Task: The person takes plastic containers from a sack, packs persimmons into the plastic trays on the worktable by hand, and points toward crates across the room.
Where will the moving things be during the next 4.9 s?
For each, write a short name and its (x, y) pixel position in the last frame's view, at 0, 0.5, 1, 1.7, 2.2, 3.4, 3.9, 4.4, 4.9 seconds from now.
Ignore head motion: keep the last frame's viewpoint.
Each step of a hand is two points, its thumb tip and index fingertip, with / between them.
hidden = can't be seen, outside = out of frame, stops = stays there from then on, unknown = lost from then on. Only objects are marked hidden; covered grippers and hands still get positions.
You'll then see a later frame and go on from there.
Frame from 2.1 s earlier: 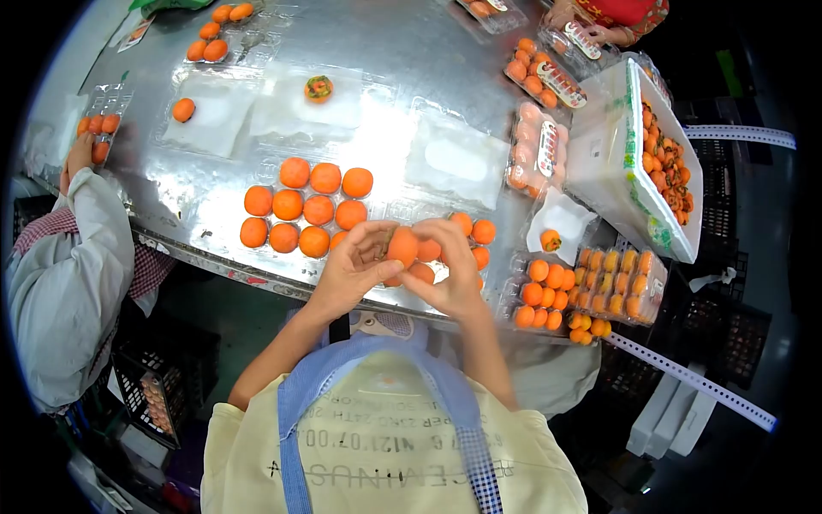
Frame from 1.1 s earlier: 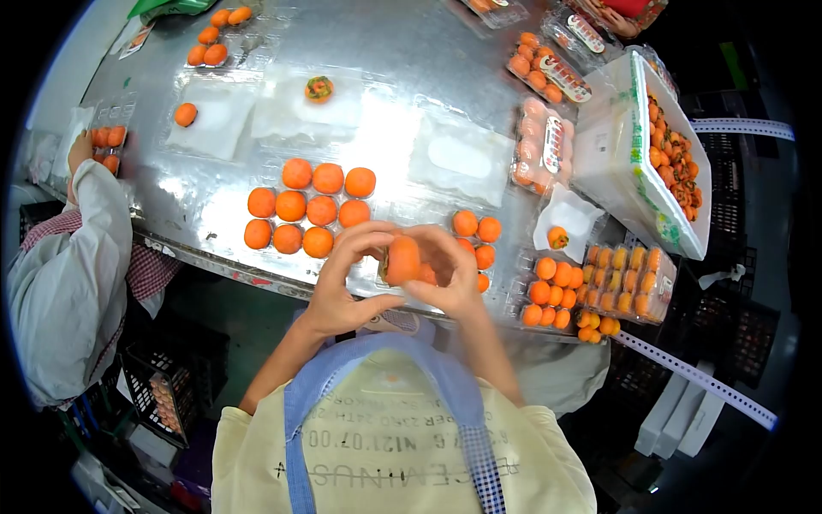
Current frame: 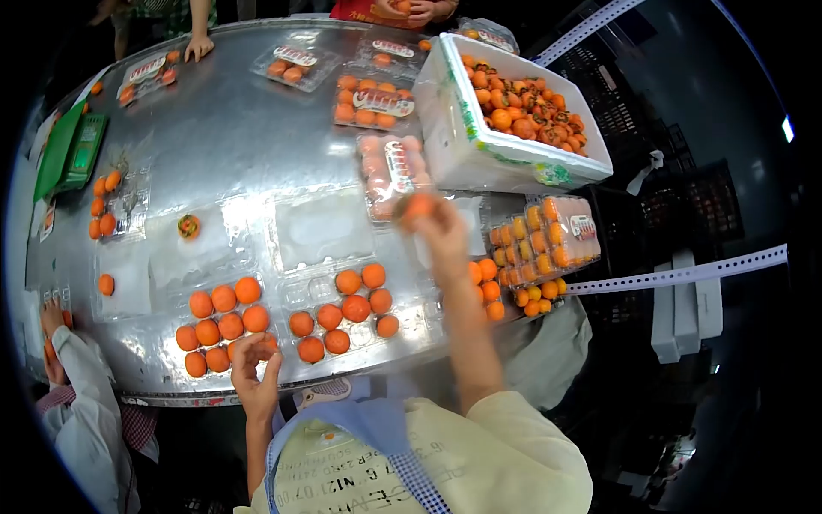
orange persimmon: (415, 211) (534, 118) hidden hidden hidden hidden hidden hidden hidden
red-orange persimmon: (356, 308) (356, 308) (356, 308) (362, 301) (363, 335) (587, 137) (592, 140) hidden hidden
left hand: (279, 358)/(261, 338) (290, 365)/(283, 358) (310, 372)/(303, 364) (331, 366)/(323, 353) (382, 360)/(352, 330) (329, 364)/(319, 350) (334, 360)/(326, 347) (325, 362)/(315, 348) (322, 372)/(311, 359)
right hand: (412, 220)/(418, 196) (518, 109)/(537, 100) (379, 300)/(376, 282) (370, 324)/(363, 295) (386, 357)/(367, 317) (589, 139)/(590, 140) (590, 138)/(597, 142) (498, 184)/(497, 167) (340, 327)/(329, 310)

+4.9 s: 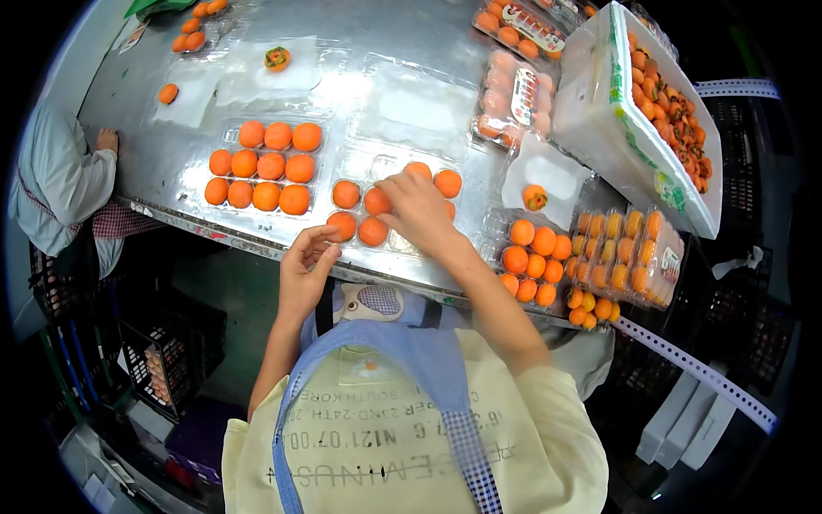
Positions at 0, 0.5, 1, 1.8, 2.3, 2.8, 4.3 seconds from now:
red-orange persimmon: (378, 200) (376, 202) (380, 239) (390, 246) (387, 244) (382, 249) (722, 158)
left hand: (338, 250)/(334, 231) (342, 252)/(340, 230) (383, 265)/(365, 213) (389, 272)/(380, 231) (389, 267)/(376, 221) (383, 270)/(370, 226) (354, 240)/(360, 238)
right hand: (384, 214)/(383, 189) (380, 224)/(378, 191) (396, 263)/(399, 208) (407, 253)/(392, 218) (391, 272)/(399, 219) (385, 276)/(390, 225) (733, 177)/(710, 161)

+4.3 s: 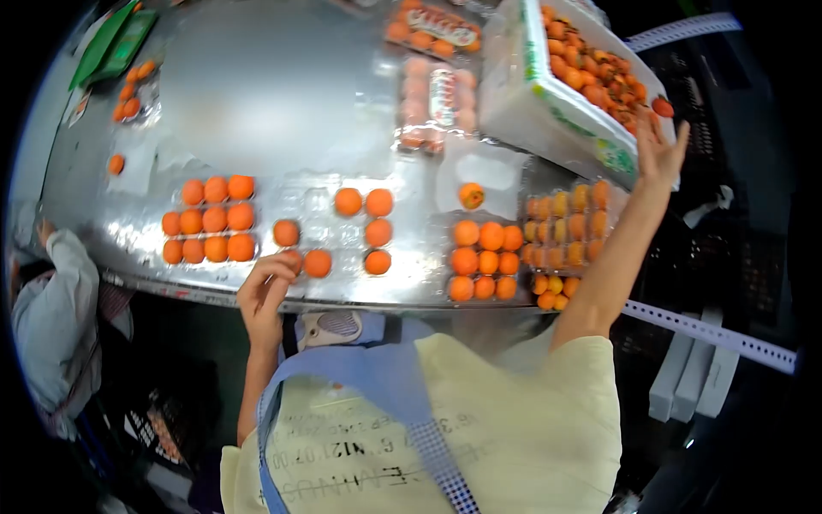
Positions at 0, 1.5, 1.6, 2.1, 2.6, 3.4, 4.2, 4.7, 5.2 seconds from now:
orange persimmon: (378, 233) (349, 262) (338, 268) (306, 267) (282, 276) (250, 237) (245, 229) (251, 224) (269, 223)
left hand: (285, 280)/(290, 277) (341, 283)/(330, 248) (341, 286)/(328, 245) (306, 276)/(306, 257) (267, 264)/(286, 257) (227, 218)/(251, 219) (225, 213)/(247, 214) (212, 209)/(251, 208) (240, 222)/(267, 220)
right hand: (678, 123)/(650, 114) (350, 278)/(355, 250) (343, 283)/(347, 254) (345, 268)/(343, 246) (313, 247)/(308, 240) (251, 246)/(242, 235) (245, 246)/(238, 236) (236, 247)/(242, 209) (244, 242)/(247, 202)

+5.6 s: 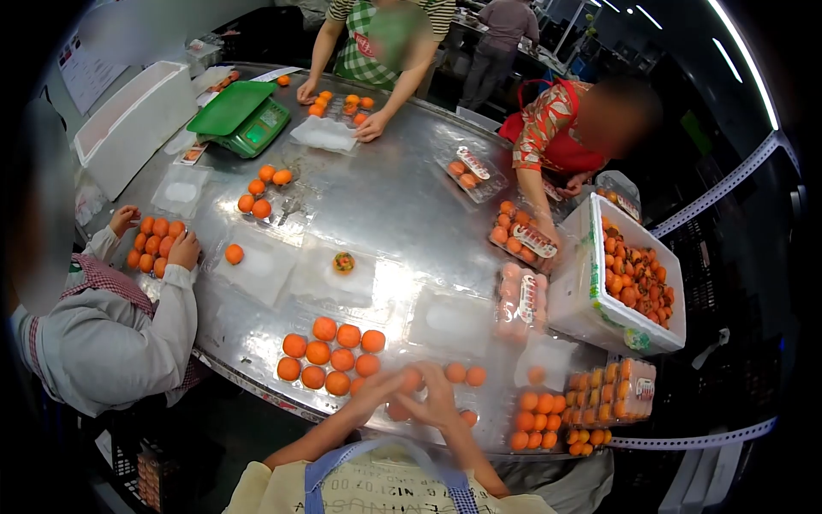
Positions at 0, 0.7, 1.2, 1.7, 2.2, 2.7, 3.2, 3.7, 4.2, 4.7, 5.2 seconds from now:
orange persimmon: (410, 379) (412, 381) (411, 383) (436, 363) (426, 367) stops
left hand: (399, 376)/(408, 374) (399, 378)/(408, 377) (401, 380)/(407, 374) (413, 395)/(412, 373) stops
right hand: (400, 393)/(411, 366) (402, 392)/(412, 367) (402, 393)/(412, 368) (426, 371)/(434, 353) (416, 373)/(429, 353) stops

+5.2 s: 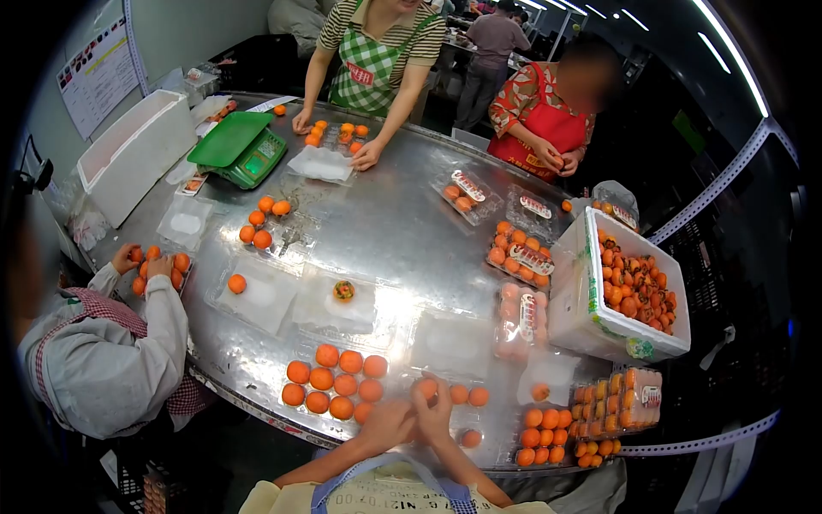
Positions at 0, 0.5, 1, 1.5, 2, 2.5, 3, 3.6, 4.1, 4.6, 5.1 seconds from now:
orange persimmon: (428, 388) (427, 388) (427, 387) (519, 365) (494, 385) (628, 289) (657, 276) hidden hidden hidden hidden
left hand: (415, 421)/(410, 411) (415, 420)/(409, 411) (416, 418)/(411, 409) (402, 415)/(403, 421) (420, 429)/(418, 444) (457, 437)/(458, 445) (428, 428)/(425, 435) (402, 437)/(396, 445) stops
right hand: (413, 393)/(424, 377) (413, 392)/(424, 376) (411, 391)/(420, 375) (536, 361)/(520, 359) (504, 378)/(489, 383) (611, 287)/(627, 283) (663, 278)/(651, 276) (615, 283)/(632, 281) stops

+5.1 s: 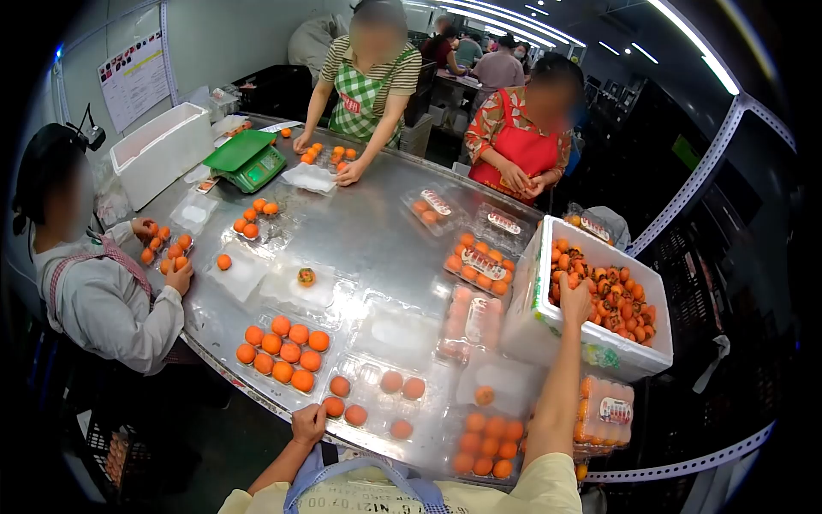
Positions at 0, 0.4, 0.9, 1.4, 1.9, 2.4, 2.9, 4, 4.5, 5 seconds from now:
small orange persimmon: (573, 281) (572, 282) (572, 282) (661, 295) hidden hidden hidden hidden hidden hidden
left hand: (324, 407)/(319, 416) (323, 406)/(319, 416) (324, 407)/(320, 416) (317, 406)/(314, 417) (323, 405)/(320, 417) (324, 405)/(321, 416) (324, 405)/(320, 417) (332, 409)/(316, 422) (307, 381)/(311, 396) (329, 381)/(337, 374)
right hand: (563, 275)/(584, 283) (562, 281)/(587, 281) (562, 282)/(587, 281) (667, 286)/(659, 294) (569, 282)/(578, 292) (562, 286)/(565, 295) (574, 281)/(573, 293) (727, 281)/(732, 279) (357, 393)/(358, 386) (299, 375)/(313, 354)

